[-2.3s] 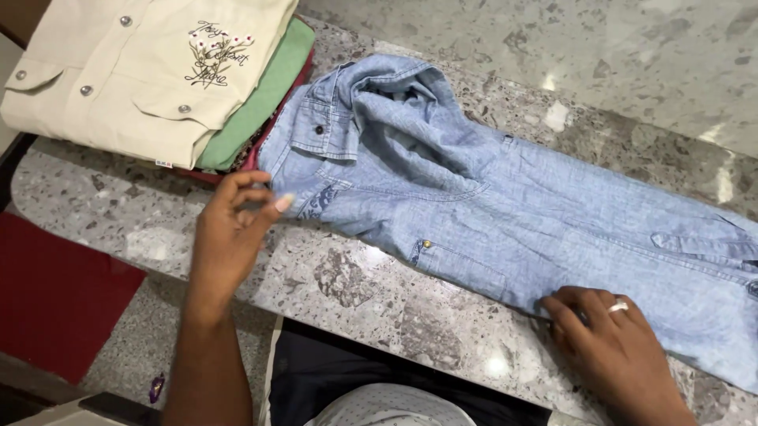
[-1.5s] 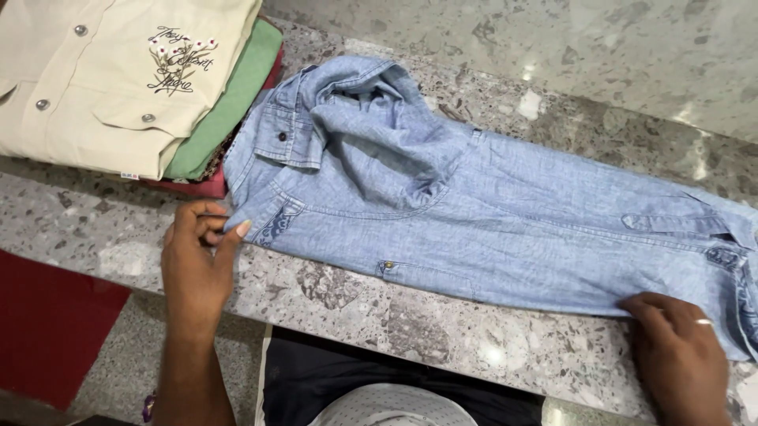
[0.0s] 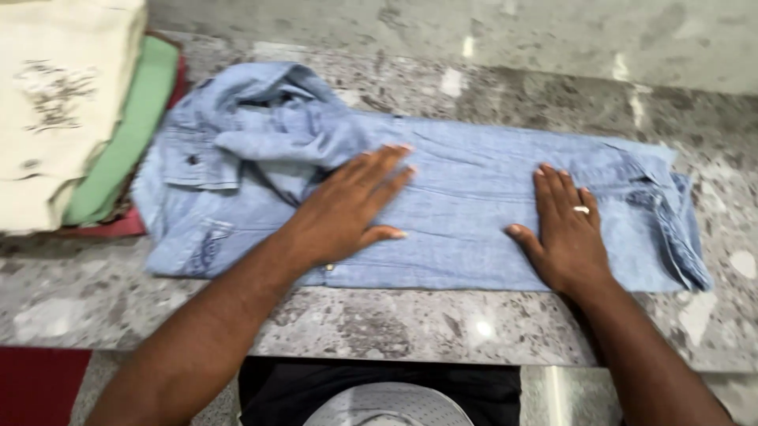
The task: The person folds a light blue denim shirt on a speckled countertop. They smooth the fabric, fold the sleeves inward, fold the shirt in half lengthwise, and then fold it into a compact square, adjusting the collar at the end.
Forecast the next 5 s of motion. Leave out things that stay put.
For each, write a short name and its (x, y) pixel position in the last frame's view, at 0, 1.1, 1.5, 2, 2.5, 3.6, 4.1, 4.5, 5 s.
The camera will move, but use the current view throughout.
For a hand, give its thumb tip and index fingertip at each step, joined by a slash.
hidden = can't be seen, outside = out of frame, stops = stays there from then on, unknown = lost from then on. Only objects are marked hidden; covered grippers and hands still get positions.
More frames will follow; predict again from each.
light blue denim shirt: (420, 204) (359, 185) (407, 200) (401, 203) (384, 199) (397, 190) (389, 199) (388, 195) (383, 199)
left hand: (403, 231)/(401, 158) (265, 160)/(294, 145) (308, 204)/(302, 175) (275, 192)/(274, 183) (203, 267)/(206, 217) (328, 235)/(338, 206) (436, 248)/(445, 175) (434, 249)/(429, 154) (433, 241)/(414, 145)
right hand: (509, 229)/(542, 173) (395, 247)/(384, 167) (459, 200)/(465, 153) (516, 196)/(530, 176) (389, 139)/(402, 131) (553, 149)/(567, 133) (587, 241)/(581, 203) (646, 186)/(676, 153) (691, 177)/(685, 181)

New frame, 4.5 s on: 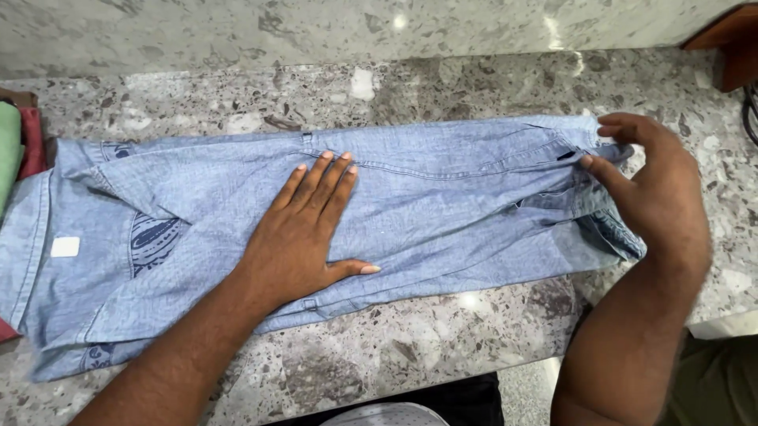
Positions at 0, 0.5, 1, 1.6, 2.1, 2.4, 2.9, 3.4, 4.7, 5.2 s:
left hand: (376, 274)/(352, 172) (373, 266)/(334, 164) (356, 342)/(372, 273) (336, 350)/(340, 304) (358, 257)/(334, 181) (322, 215)/(246, 145) (217, 169)/(113, 140) (357, 235)/(320, 149) (478, 179)/(479, 138) (512, 164)/(490, 133)
right hand: (582, 166)/(605, 127) (624, 146)/(620, 150) (425, 324)/(417, 275) (431, 323)/(425, 285) (357, 272)/(358, 193) (362, 262)/(370, 183) (369, 256)/(378, 179) (374, 239)/(390, 165) (566, 174)/(585, 150) (575, 152)/(626, 120)

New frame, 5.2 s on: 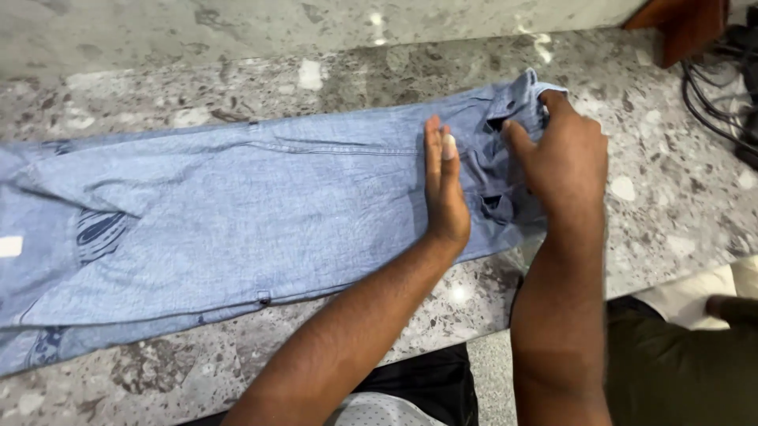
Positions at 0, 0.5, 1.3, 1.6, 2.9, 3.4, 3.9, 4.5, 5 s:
light blue denim shirt: (272, 211) (279, 211) (248, 218) (207, 232) (180, 240) (184, 239) (201, 237) (197, 242) (188, 242)
left hand: (446, 145)/(428, 119) (434, 146)/(435, 115) (364, 176)/(359, 150) (257, 191)/(249, 152) (193, 173)/(179, 137) (193, 161)/(166, 136) (266, 197)/(240, 190) (262, 221)/(263, 208) (245, 174)/(254, 164)
right hand: (505, 130)/(547, 97) (502, 113)/(502, 96) (449, 138)/(445, 109) (373, 205)/(358, 161) (292, 307)/(280, 272) (297, 312)/(297, 284) (288, 161)/(293, 149) (300, 159)/(293, 148) (280, 174)/(277, 159)

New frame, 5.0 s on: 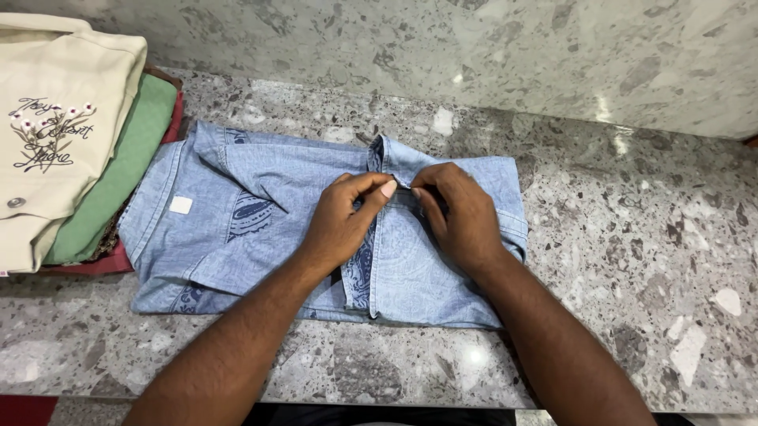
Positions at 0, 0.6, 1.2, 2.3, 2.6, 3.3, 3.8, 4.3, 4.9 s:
light blue denim shirt: (329, 232) (327, 233) (326, 233) (330, 235) (330, 237) (330, 235) (328, 230) (365, 223) (393, 230)
left hand: (391, 189)/(391, 183) (391, 189)/(388, 191) (380, 204)/(375, 214) (389, 214)/(382, 193) (384, 211)/(375, 193) (343, 191)/(311, 162) (402, 270)/(357, 171) (399, 267)/(389, 188) (323, 188)/(246, 150)
right hand: (418, 196)/(421, 184) (404, 221)/(411, 206) (450, 208)/(445, 203) (472, 206)/(477, 207) (454, 218)/(468, 209) (421, 249)/(417, 202) (395, 264)/(394, 191) (417, 261)/(449, 192) (445, 210)/(453, 155)

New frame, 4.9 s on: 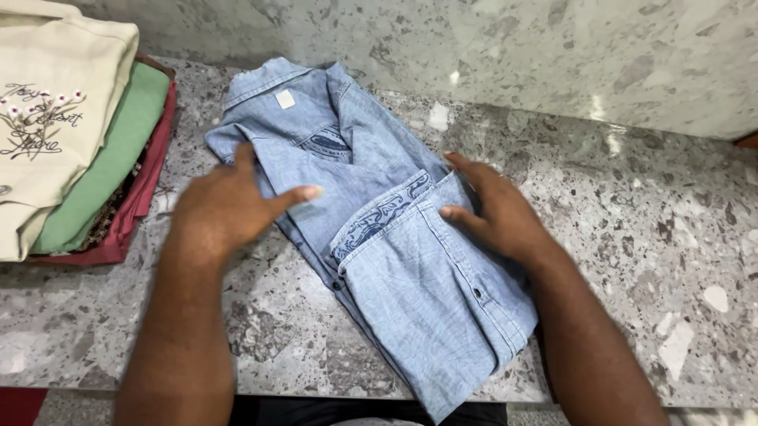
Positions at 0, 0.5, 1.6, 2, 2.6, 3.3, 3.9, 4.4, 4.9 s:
light blue denim shirt: (385, 231) (386, 249) (403, 247) (404, 249) (405, 255) (404, 251) (406, 256) (407, 261) (418, 207)
left hand: (313, 187)/(234, 146) (327, 179)/(341, 143) (394, 268)/(378, 248) (392, 269)/(384, 249) (397, 261)/(372, 237) (436, 283)/(433, 248) (410, 268)/(423, 245) outside/(379, 393) (347, 216)/(396, 218)
right hand: (438, 211)/(448, 155) (449, 286)/(447, 265) (459, 277)/(464, 272) (463, 272)/(470, 267) (459, 243)/(475, 240) (484, 259)/(488, 236) (470, 382)/(465, 298) (477, 410)/(442, 357) (502, 192)/(486, 213)

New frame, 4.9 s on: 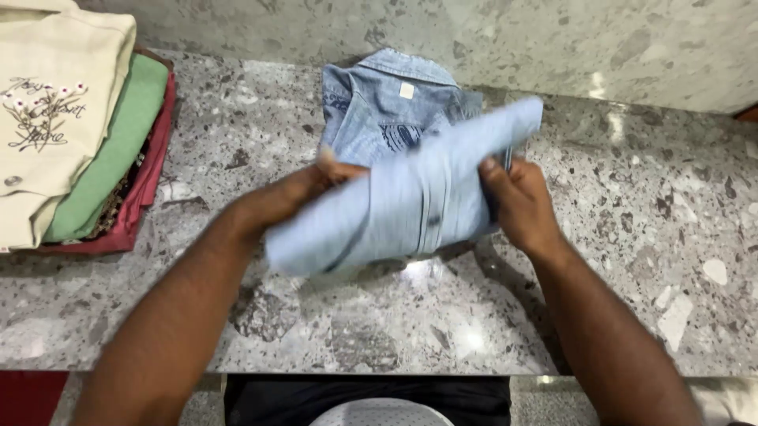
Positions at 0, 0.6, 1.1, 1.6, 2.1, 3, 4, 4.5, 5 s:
light blue denim shirt: (405, 183) (414, 146) (410, 153) (383, 179) (385, 179) (384, 200) (382, 210) stops
left hand: (329, 192)/(384, 196) (347, 177)/(343, 169) (345, 167)/(335, 126) (322, 174)/(308, 192) (294, 170)/(297, 139) (278, 138)/(284, 128) (288, 131)/(280, 158) (281, 100)/(280, 105) (296, 115)/(293, 114)
right hand: (489, 166)/(474, 189) (458, 185)/(494, 143) (465, 179)/(482, 139) (448, 165)/(461, 127) (436, 174)/(460, 117) (434, 193)/(440, 150) (447, 145)/(451, 163) (458, 126)/(448, 125) (450, 131)/(441, 120)

